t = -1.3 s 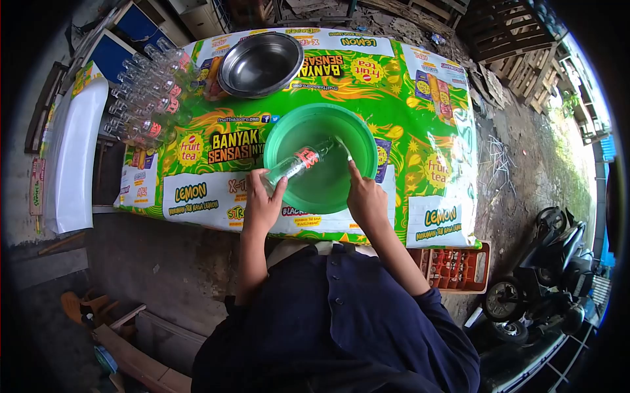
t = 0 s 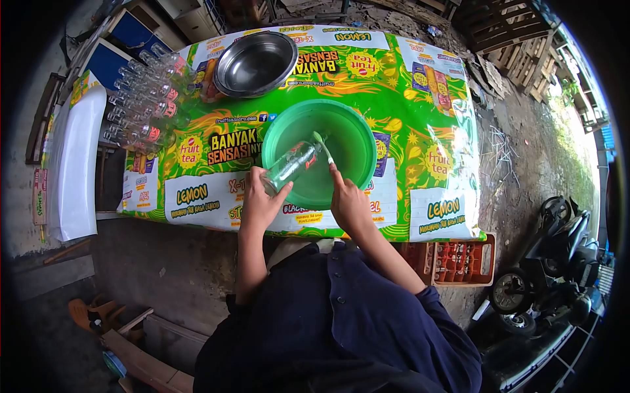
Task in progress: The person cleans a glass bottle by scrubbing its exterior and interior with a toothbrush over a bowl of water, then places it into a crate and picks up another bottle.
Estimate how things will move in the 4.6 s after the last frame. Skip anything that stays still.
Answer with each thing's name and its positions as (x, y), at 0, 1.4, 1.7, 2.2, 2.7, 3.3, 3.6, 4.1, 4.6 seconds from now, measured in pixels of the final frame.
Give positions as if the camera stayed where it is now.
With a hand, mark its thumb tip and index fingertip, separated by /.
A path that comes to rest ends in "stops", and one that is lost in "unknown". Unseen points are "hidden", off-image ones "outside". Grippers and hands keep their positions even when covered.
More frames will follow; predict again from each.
clear glass bottle with red label: (292, 165) (303, 169) (306, 172) (308, 175) (304, 175) (306, 177) stops
green and white toothbrush: (326, 151) (349, 153) (353, 155) (340, 164) (359, 161) (348, 163) (341, 165) (361, 163) (339, 168)
left hand: (288, 183)/(265, 173) (296, 190)/(277, 170) (292, 194)/(278, 170) (297, 194)/(282, 169) (295, 195)/(278, 171) (295, 196)/(281, 173) (295, 199)/(280, 172) (296, 199)/(282, 178) (295, 199)/(280, 179)
right hand: (339, 192)/(334, 163) (358, 181)/(353, 162) (363, 182)/(357, 163) (358, 191)/(350, 173) (371, 188)/(364, 169) (366, 189)/(356, 172) (361, 190)/(352, 173) (374, 191)/(365, 168) (358, 196)/(349, 176)

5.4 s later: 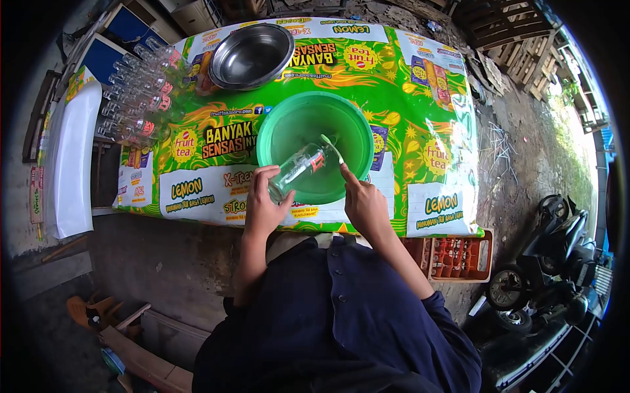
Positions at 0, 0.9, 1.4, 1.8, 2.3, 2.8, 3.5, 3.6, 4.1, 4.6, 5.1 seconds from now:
clear glass bottle with red label: (298, 166) (328, 143) (240, 166) (219, 173) (217, 155) (232, 154) (229, 155) (229, 153) (231, 153) (230, 155) (225, 153)
green and white toothbrush: (337, 153) (376, 167) (346, 174) (347, 188) (347, 189) (291, 144) (175, 153) (185, 146) (178, 150) (178, 150) (169, 144)
left hand: (291, 191)/(278, 172) (329, 156)/(319, 147) (244, 144)/(235, 134) (226, 163)/(218, 161) (230, 149)/(220, 144) (250, 160)/(234, 146) (248, 160)/(232, 147) (248, 160)/(232, 149) (250, 158)/(229, 146) (249, 159)/(229, 151) (239, 168)/(219, 151)
right hand: (349, 188)/(344, 165) (386, 206)/(385, 182) (363, 199)/(365, 189) (351, 189)/(351, 188) (350, 182)/(354, 187) (325, 134)/(328, 141) (160, 152)/(172, 147) (172, 153)/(181, 147) (144, 151)/(177, 136) (149, 159)/(182, 146) (138, 144)/(157, 137)

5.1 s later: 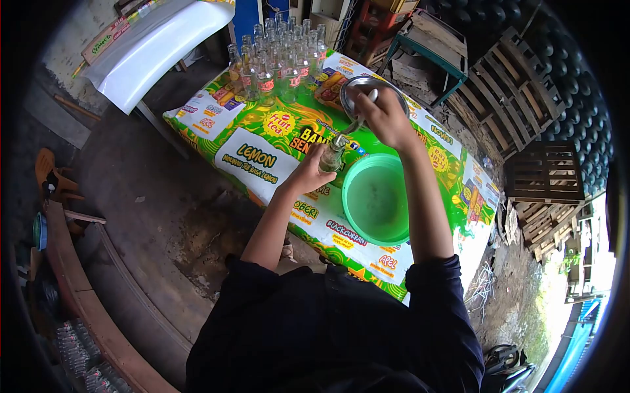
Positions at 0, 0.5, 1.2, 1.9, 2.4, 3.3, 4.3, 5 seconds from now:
clear glass bottle with red label: (333, 156) (333, 153) (333, 149) (334, 147) (337, 146) (336, 144) (360, 134) (350, 148)
green and white toothbrush: (358, 120) (361, 116) (347, 121) (350, 113) (348, 113) (345, 113) (443, 174) (400, 225)
left hand: (334, 174)/(330, 151) (344, 162)/(328, 144) (345, 161)/(332, 145) (340, 161)/(334, 140) (344, 162)/(334, 139) (348, 155)/(339, 141) (365, 148)/(360, 137) (359, 157)/(356, 147)
right hand: (344, 98)/(346, 106) (355, 91)/(356, 103) (331, 111)/(334, 115) (334, 106)/(334, 104) (335, 106)/(336, 105) (330, 104)/(337, 109) (481, 176)/(473, 185) (436, 229)/(424, 235)

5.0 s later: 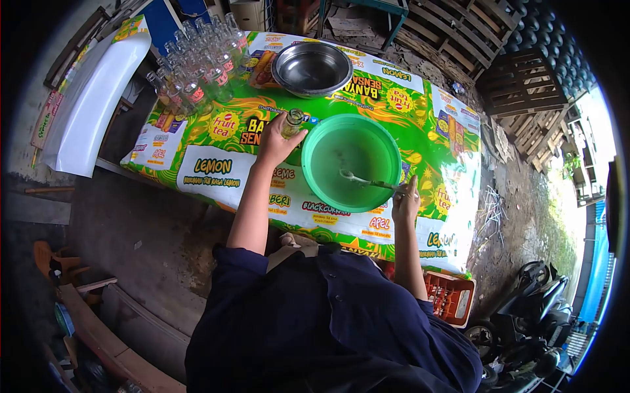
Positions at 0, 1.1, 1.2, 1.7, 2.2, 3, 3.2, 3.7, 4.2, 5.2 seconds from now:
clear glass bottle with red label: (291, 125) (295, 125) (292, 124) (281, 124) (288, 123) (283, 121) (282, 120) (274, 126) stops
green and white toothbrush: (377, 184) (312, 96) (308, 93) (276, 98) (276, 92) (277, 87) (271, 91) (268, 99) (263, 86) (268, 94)
left hand: (305, 131)/(298, 121) (304, 133)/(289, 118) (302, 132)/(285, 117) (294, 134)/(288, 121) (301, 132)/(293, 113) (295, 132)/(280, 107) (293, 132)/(277, 115) (282, 136)/(275, 119) (282, 132)/(275, 117) (289, 129)/(282, 115)
right hand: (417, 175)/(406, 186) (298, 60)/(307, 77) (297, 49)/(299, 71) (249, 74)/(274, 96) (240, 83)/(271, 103) (245, 72)/(259, 90) (244, 77)/(260, 92) (232, 80)/(254, 98) (242, 69)/(244, 69) (266, 101)/(260, 90)

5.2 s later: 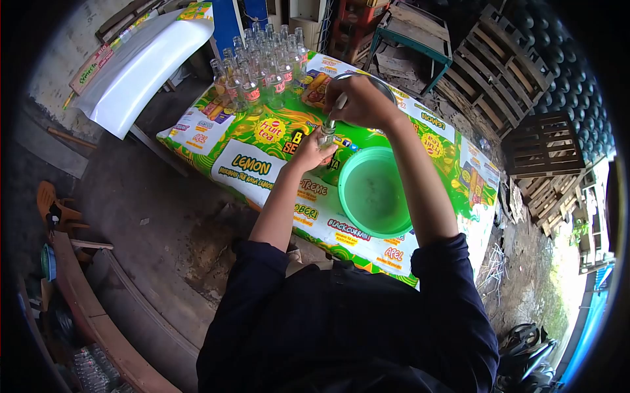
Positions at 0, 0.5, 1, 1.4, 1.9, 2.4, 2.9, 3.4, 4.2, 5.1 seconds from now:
clear glass bottle with red label: (325, 139) (326, 139) (345, 125) (342, 138) (348, 144) (346, 142) (344, 142) (342, 138) (344, 139) (297, 142)
green and white toothbrush: (335, 111) (335, 91) (420, 67) (402, 205) (412, 153) (398, 119) (373, 115) (365, 110) (369, 116) (444, 124)
left hand: (334, 148)/(331, 134) (336, 144)/(331, 129) (351, 133)/(343, 129) (352, 147)/(345, 137) (356, 153)/(349, 136) (353, 151)/(346, 135) (350, 152)/(344, 141) (349, 151)/(344, 138) (349, 149)/(346, 138) (292, 116)/(293, 121)
right hand: (332, 116)/(329, 106) (329, 85)/(337, 68) (429, 53)/(447, 51) (416, 208)/(429, 206) (437, 159)/(447, 159) (410, 115)/(423, 102) (374, 105)/(384, 95) (365, 101)/(372, 103) (378, 96)/(385, 103) (477, 123)/(473, 131)

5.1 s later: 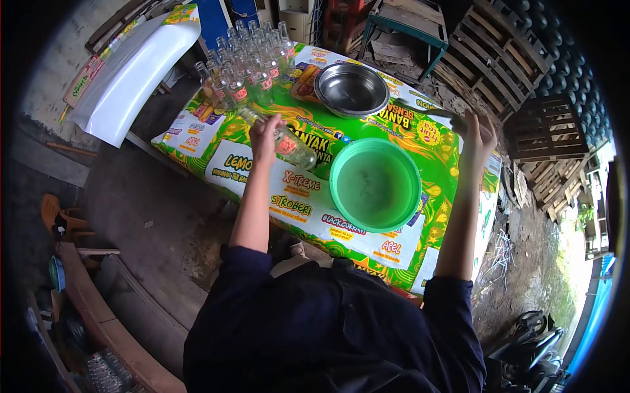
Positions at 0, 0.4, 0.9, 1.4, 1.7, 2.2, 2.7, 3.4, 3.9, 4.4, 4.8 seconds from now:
clear glass bottle with red label: (282, 140) (235, 159) (211, 165) (186, 169) (182, 180) (155, 202) (146, 216) (150, 207) (149, 209) (155, 203) (157, 159)
green and white toothbrush: (434, 112) (403, 160) (390, 157) (377, 156) (370, 155) (344, 151) (283, 141) (259, 135) (260, 133) (274, 131) (298, 137)
left hand: (276, 115)/(278, 119) (225, 134)/(226, 136) (209, 146)/(209, 150) (181, 150)/(181, 154) (177, 162)/(176, 164) (144, 187)/(144, 190) (127, 208)/(129, 210) (145, 216)/(143, 212) (145, 218)/(144, 213) (152, 218)/(151, 212) (140, 153)/(148, 155)
right hand: (469, 109)/(466, 118) (434, 162)/(437, 172) (426, 158)/(428, 167) (414, 156)/(417, 165) (403, 153)/(408, 162) (366, 142)/(373, 152) (296, 131)/(303, 137) (275, 120)/(281, 125) (274, 119)/(281, 122) (278, 121)/(283, 126) (313, 128)/(316, 134)

